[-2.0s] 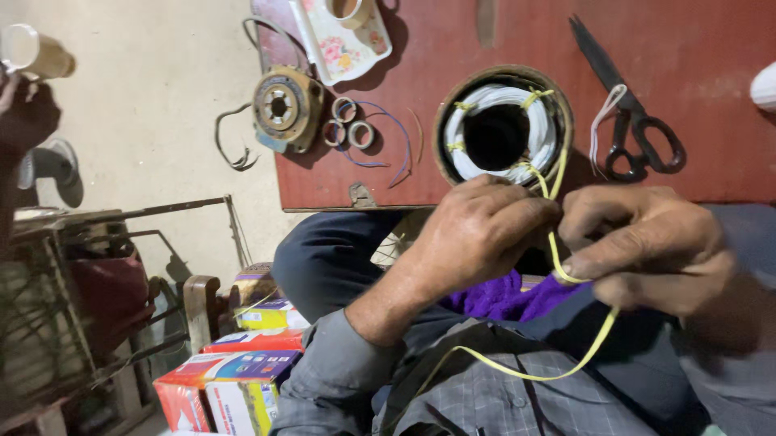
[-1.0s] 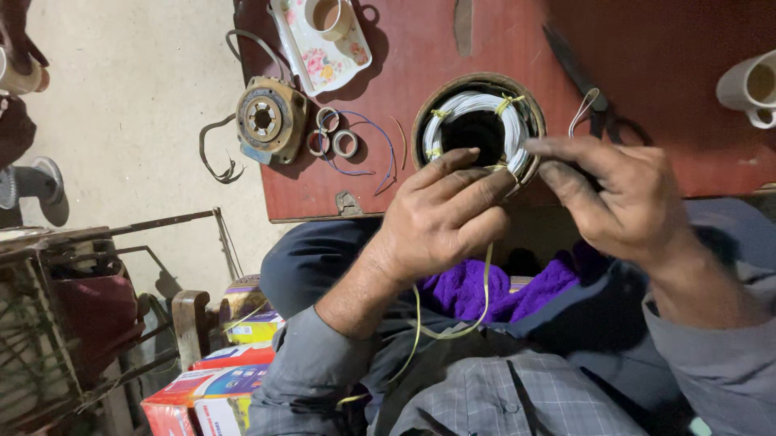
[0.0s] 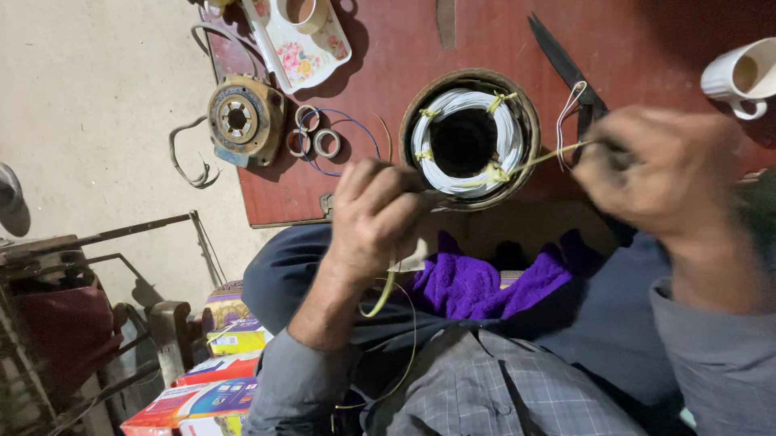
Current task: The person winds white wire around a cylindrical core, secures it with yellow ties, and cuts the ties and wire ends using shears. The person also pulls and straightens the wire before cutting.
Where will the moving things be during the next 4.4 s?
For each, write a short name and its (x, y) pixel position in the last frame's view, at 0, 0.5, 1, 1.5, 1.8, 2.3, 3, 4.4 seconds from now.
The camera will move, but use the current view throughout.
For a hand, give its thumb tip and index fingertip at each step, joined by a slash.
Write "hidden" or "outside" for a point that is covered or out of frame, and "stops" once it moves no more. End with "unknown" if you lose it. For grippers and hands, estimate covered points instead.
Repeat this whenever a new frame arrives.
long yellow tie strip: (386, 291) (391, 274) (392, 254) (403, 284) (396, 277) (564, 280) (385, 307) (391, 208)
left hand: (432, 210)/(430, 196) (470, 254)/(454, 248) (488, 220)/(461, 214) (493, 251)/(456, 228) (488, 243)/(450, 226) (557, 203)/(561, 178) (442, 258)/(451, 238) (526, 235)/(553, 113)
right hand: (582, 143)/(592, 142) (603, 169)/(584, 188) (639, 127)/(618, 158) (643, 144)/(639, 184) (640, 123)/(642, 167) (690, 157)/(660, 145) (574, 147)/(592, 118) (583, 141)/(619, 106)

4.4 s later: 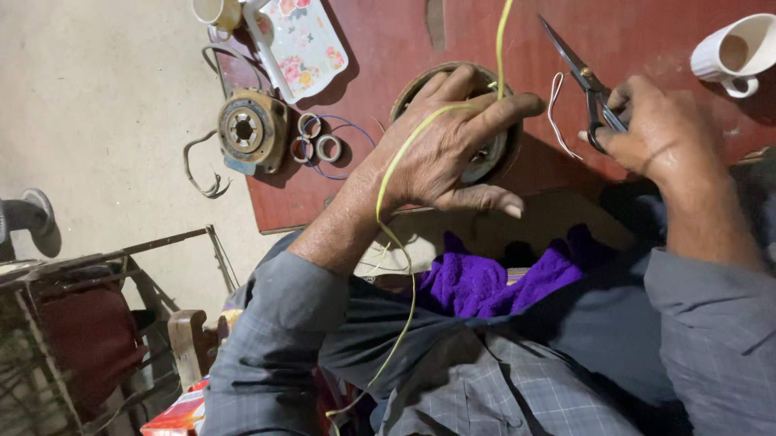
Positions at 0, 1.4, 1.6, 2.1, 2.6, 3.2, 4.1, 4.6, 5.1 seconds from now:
cylindrical motor stator with white wire winding: (463, 126) (463, 126) (463, 126) (463, 126) (463, 126) (463, 126) (458, 125) (462, 125) (414, 144)
large black shears: (590, 82) (586, 149) (581, 149) (579, 149) (637, 65) (568, 58) (505, 62) stops
long yellow tie strip: (383, 200) (371, 231) (395, 223) (400, 226) (303, 330) (287, 285) (333, 229) (370, 198) (345, 270)
left hand: (517, 219)/(533, 97) (513, 132)/(539, 100) (555, 122)/(573, 90) (543, 110)/(574, 78) (378, 147)/(378, 126) (300, 224)/(316, 216) (406, 124)/(375, 76) (435, 104)/(413, 63) (434, 177)/(379, 112)
right hand: (577, 130)/(611, 93) (622, 200)/(622, 118) (613, 203)/(619, 123) (629, 179)/(631, 126) (595, 156)/(654, 80) (560, 119)/(601, 52) (485, 117)/(486, 74) (482, 113)/(492, 73) (460, 163)/(453, 103)

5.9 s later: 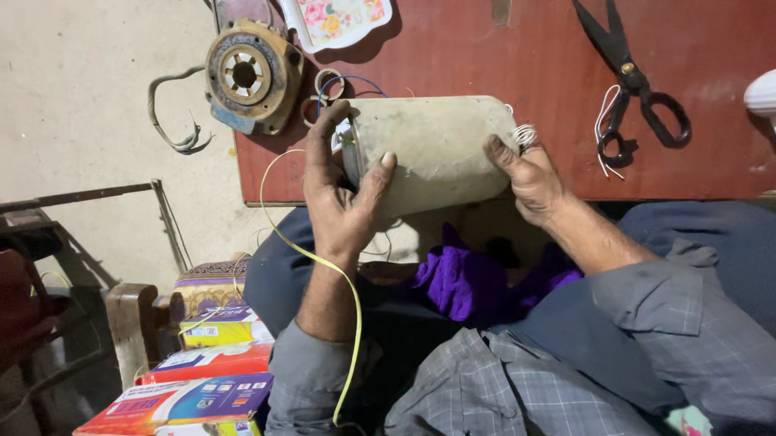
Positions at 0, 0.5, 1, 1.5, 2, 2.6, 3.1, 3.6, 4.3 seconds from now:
cylindrical motor stator with white wire winding: (430, 154) (538, 134) (608, 127) (591, 130) (531, 133) (525, 142) (533, 144) (527, 144) (522, 137)
long yellow tie strip: (327, 263) (394, 251) (456, 234) (422, 230) (384, 257) (383, 255) (395, 260) (398, 253) (418, 261)
left hand: (389, 157)/(339, 105) (453, 149)/(421, 102) (518, 144)/(496, 88) (494, 142)/(471, 104) (433, 140)/(443, 115) (463, 149)/(456, 110) (470, 133)/(472, 112) (456, 111)/(457, 99) (517, 147)/(456, 73)
right hand: (492, 141)/(477, 130) (583, 139)/(609, 89) (626, 159)/(724, 80) (562, 172)/(647, 92) (470, 197)/(462, 126) (535, 150)/(583, 80) (650, 71)/(660, 51) (608, 98)/(649, 49) (537, 203)/(537, 166)

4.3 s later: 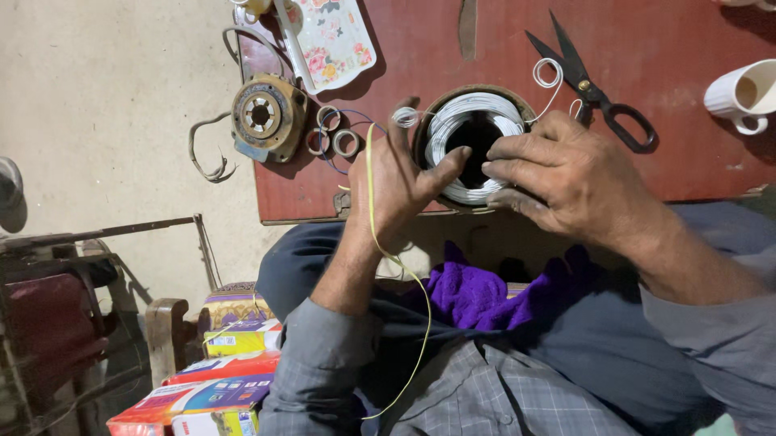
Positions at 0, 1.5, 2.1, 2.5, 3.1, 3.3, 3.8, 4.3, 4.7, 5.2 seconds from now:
long yellow tie strip: (390, 257) (381, 261) (308, 263) (418, 307) stops
left hand: (466, 152)/(410, 96) (433, 210)/(446, 195) (331, 204)/(328, 200) (351, 166)/(359, 152) (523, 191)/(536, 156) (530, 184)/(538, 165) (532, 185)/(543, 166) (546, 187)/(562, 153) (605, 135)/(611, 135) (532, 155)/(525, 187)
right hand: (494, 202)/(487, 168) (486, 201)/(480, 173) (527, 188)/(513, 157) (535, 183)/(537, 164) (586, 142)/(606, 130) (705, 100)/(721, 97) (712, 111)/(723, 77) (594, 165)/(601, 146) (588, 178)/(583, 155) (573, 209)/(566, 196)

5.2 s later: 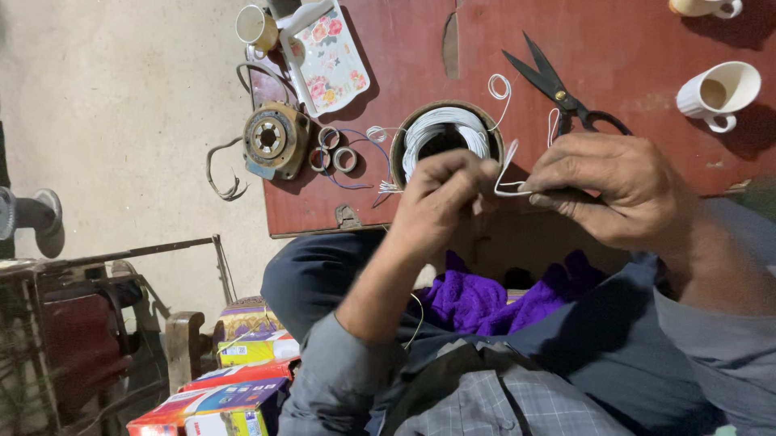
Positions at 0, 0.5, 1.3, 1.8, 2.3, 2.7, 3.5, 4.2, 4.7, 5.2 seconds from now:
cylindrical motor stator with white wire winding: (446, 143) (446, 143) (446, 143) (446, 143) (446, 143) (446, 143) (446, 143) (437, 162) (437, 163) (442, 160)
left hand: (496, 158)/(493, 188) (505, 197)/(509, 175) (284, 221)/(294, 223) (394, 191)/(394, 177) (287, 197)/(266, 196) (93, 257)/(103, 246) (377, 143)/(366, 113) (369, 103)/(365, 94) outside (249, 104)/(209, 67)
right hand: (539, 206)/(531, 193) (545, 194)/(532, 182) (566, 175)/(560, 167) (619, 111)/(626, 100) (611, 105)/(627, 95) (605, 107)/(618, 100) (486, 155)/(499, 120) (414, 149)/(407, 132) (422, 150)/(412, 136) (488, 127)/(477, 124)

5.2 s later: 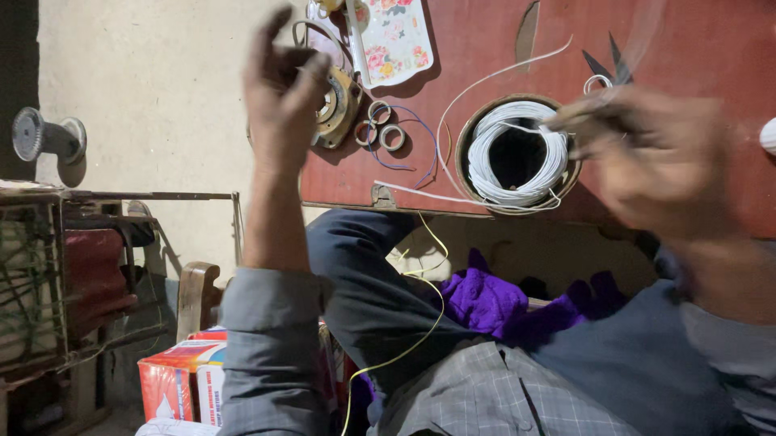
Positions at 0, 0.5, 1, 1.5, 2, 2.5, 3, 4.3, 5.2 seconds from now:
cylindrical motor stator with white wire winding: (518, 155) (518, 155) (518, 155) (518, 155) (518, 155) (502, 136) (508, 147) (522, 171) (522, 171)
left hand: (323, 61)/(290, 14) (381, 116)/(377, 102) (301, 86)/(293, 70) (355, 112)/(355, 106) (482, 98)/(483, 72) (615, 151)/(629, 122) (569, 138)/(574, 139) (283, 225)/(290, 218) (438, 192)/(435, 182)
right hand: (584, 125)/(570, 121) (672, 91)/(672, 60) (598, 133)/(600, 90) (584, 125)/(588, 103) (617, 143)/(598, 140) (699, 103)/(687, 88) (679, 108)/(697, 72) (651, 204)/(658, 193) (603, 196)/(607, 175)

